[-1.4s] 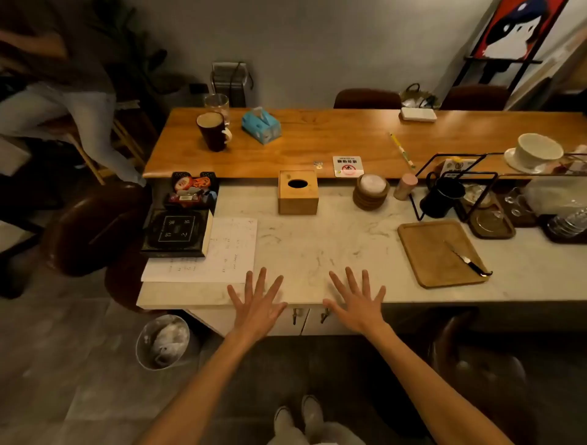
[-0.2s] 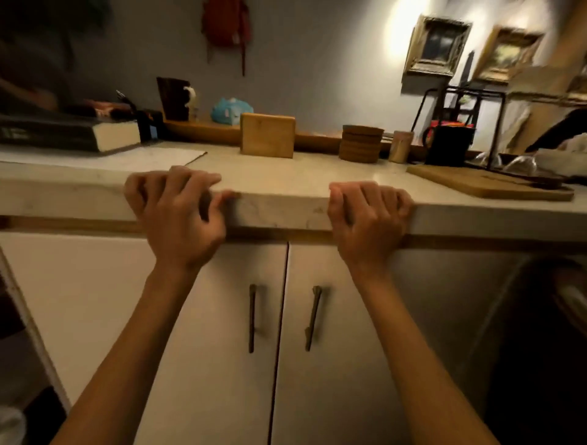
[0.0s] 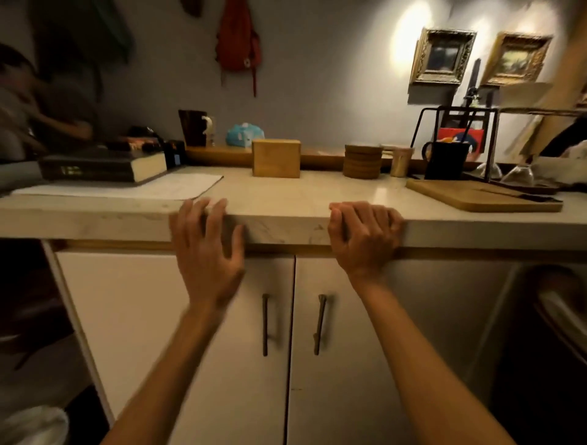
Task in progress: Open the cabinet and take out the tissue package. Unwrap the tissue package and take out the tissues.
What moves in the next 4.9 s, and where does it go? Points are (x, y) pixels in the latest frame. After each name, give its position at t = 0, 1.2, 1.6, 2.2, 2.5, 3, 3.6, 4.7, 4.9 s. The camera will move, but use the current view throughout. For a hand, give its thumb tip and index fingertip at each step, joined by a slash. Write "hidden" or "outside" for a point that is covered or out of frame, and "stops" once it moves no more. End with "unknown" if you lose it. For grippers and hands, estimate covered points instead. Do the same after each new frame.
white cabinet door: (183, 349) outside outside outside outside outside outside (162, 295) (162, 295)
clear plastic bag: hidden (202, 335) (202, 335) (202, 335) (194, 359) (163, 421) outside (374, 402) (343, 249)
stack of white tissues: hidden (184, 339) (184, 339) (184, 339) (172, 361) (151, 388) outside (373, 350) (350, 184)
left hand: (239, 229)/(223, 207) outside outside (40, 303)/outside (40, 303)/outside outside outside (253, 327)/(229, 308) (242, 218)/(245, 291)
right hand: (339, 207)/(339, 211) outside (159, 372)/(138, 373) (158, 385)/(165, 336) (188, 386)/(176, 365) (180, 384)/(172, 379) outside/(232, 418) (369, 352)/(366, 352) (344, 192)/(334, 226)

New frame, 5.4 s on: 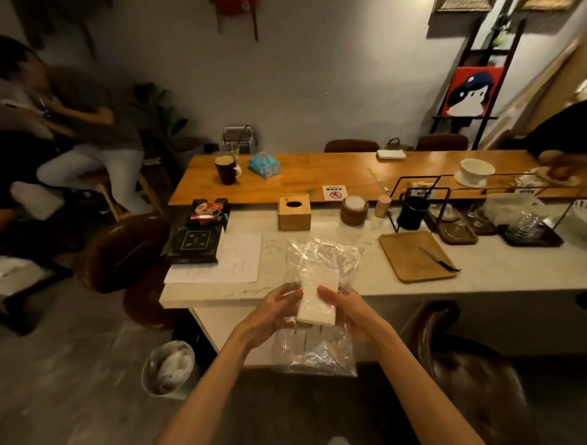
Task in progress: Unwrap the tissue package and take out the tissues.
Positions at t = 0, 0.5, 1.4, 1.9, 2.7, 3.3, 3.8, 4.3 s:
clear plastic bag: (317, 307) (336, 221) (315, 224) (311, 213) (313, 189) (311, 193) (307, 88) (299, 35)
stack of white tissues: (318, 295) (341, 209) (323, 225) (313, 211) (314, 187) (314, 199) (304, 105) (304, 39)
left hand: (303, 294)/(304, 286) (328, 208)/(325, 203) (289, 195)/(298, 184) (302, 187)/(313, 183) (278, 169)/(284, 168) (285, 171)/(290, 173) (292, 42)/(295, 43) outside
right hand: (316, 293)/(316, 284) (349, 202)/(361, 201) (328, 234)/(331, 237) (313, 181)/(312, 176) (346, 170)/(343, 170) (330, 169)/(327, 157) (318, 30)/(313, 31) outside

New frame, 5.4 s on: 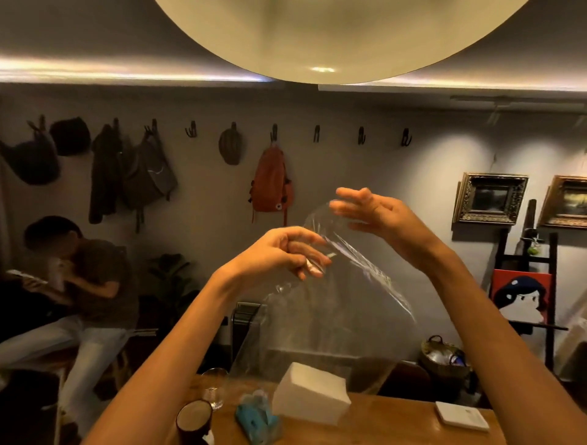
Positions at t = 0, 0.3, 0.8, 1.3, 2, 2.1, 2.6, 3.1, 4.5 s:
clear plastic bag: (312, 326) (321, 329) (254, 306) (333, 322) (365, 330) (360, 333) (353, 409) outside outside
stack of white tissues: (311, 393) (308, 410) (239, 369) (351, 385) (395, 415) (390, 420) outside outside outside
left hand: (306, 261)/(322, 245) (285, 253)/(299, 235) (201, 240)/(210, 218) (308, 270)/(311, 257) (401, 220)/(399, 198) (409, 238)/(404, 216) (332, 298)/(331, 303) outside outside
right hand: (356, 197)/(338, 197) (401, 284)/(376, 285) (306, 279)/(304, 265) (346, 266)/(340, 248) (400, 284)/(392, 263) (388, 290)/(381, 269) (394, 362)/(383, 335) outside outside

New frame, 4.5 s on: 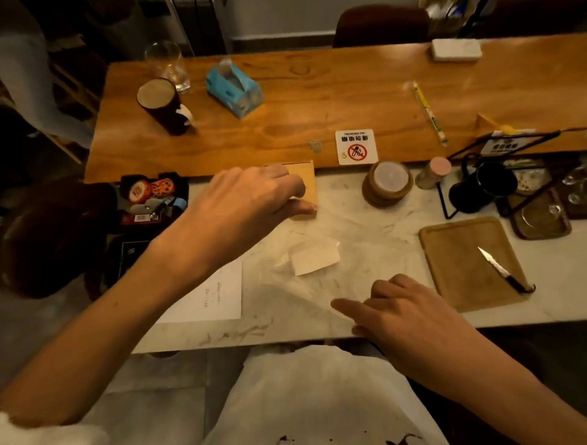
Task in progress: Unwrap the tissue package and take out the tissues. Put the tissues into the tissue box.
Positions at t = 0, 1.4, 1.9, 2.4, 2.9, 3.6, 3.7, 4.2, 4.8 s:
clear plastic bag: (312, 261) (330, 258) (305, 229) (236, 258) (202, 238) (229, 249) stops
stack of white tissues: (314, 256) (306, 247) (298, 236) (422, 218) (384, 254) stops
left hand: (314, 204)/(306, 189) (253, 131)/(270, 144) (265, 247)/(277, 239) (239, 274)/(246, 267) (201, 304)/(199, 294) (262, 267)/(250, 241) (260, 267)/(245, 243) (259, 208)/(251, 195) (287, 166)/(264, 167)
right hand: (357, 351)/(337, 304) (311, 256)/(309, 236) (298, 252)/(291, 224) (441, 211)/(417, 195) (382, 244)/(384, 239) (364, 259)/(375, 232) (365, 262)/(375, 236) (344, 216)/(352, 197) (320, 166)/(303, 176)

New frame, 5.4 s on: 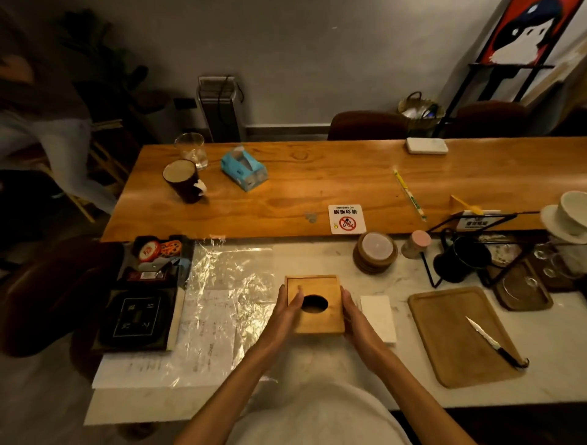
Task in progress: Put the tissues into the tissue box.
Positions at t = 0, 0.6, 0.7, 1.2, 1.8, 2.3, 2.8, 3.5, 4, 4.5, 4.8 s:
stack of white tissues: (378, 318) (378, 318) (378, 318) (378, 318) (378, 318) (385, 320) (396, 333) (395, 333) (390, 332) (397, 325) (395, 326)
wooden tissue box with hinged lid: (314, 305) (309, 332) stops
left hand: (300, 291)/(286, 282) (290, 330)/(284, 310) (293, 331)/(286, 310) (284, 335)/(283, 310) (362, 326)/(354, 320) (391, 336)/(352, 304) (377, 340)/(382, 317) (384, 345)/(372, 308) (376, 339)/(382, 322) (295, 319)/(291, 300) (287, 320)/(289, 308)
right hand: (345, 291)/(329, 289) (321, 373)/(319, 324) (324, 368)/(319, 330) (321, 282)/(323, 284) (386, 317)/(388, 328) (394, 323)/(383, 299) (405, 343)/(419, 310) (402, 340)/(413, 311) (391, 349)/(396, 302) (393, 329)/(396, 304) (398, 326)/(388, 311)

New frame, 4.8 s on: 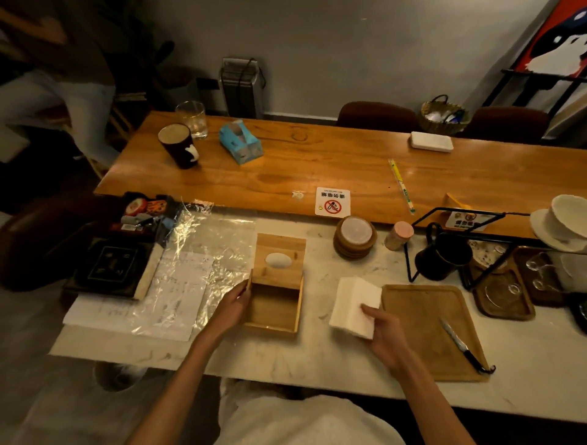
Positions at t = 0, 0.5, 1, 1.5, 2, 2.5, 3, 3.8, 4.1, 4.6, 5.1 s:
stack of white tissues: (356, 307) (264, 304) (254, 308) (261, 305) (259, 309) (258, 306) (259, 304) (265, 307) stops
left hand: (250, 286)/(257, 276) (242, 291)/(257, 277) (243, 296)/(254, 279) (244, 295)/(255, 277) (244, 294)/(253, 277) (246, 292)/(253, 280) (247, 291)/(252, 277) (257, 318)/(254, 322) (245, 268)/(242, 271) (244, 255)/(263, 274) (260, 294)/(252, 273)
right hand: (357, 307)/(354, 293) (272, 304)/(257, 283) (253, 311)/(252, 295) (258, 316)/(267, 291) (260, 311)/(259, 290) (252, 308)/(259, 305) (249, 315)/(256, 310) (271, 322)/(285, 326) (320, 280)/(323, 277) (315, 269)/(295, 282) (298, 296)/(319, 282)

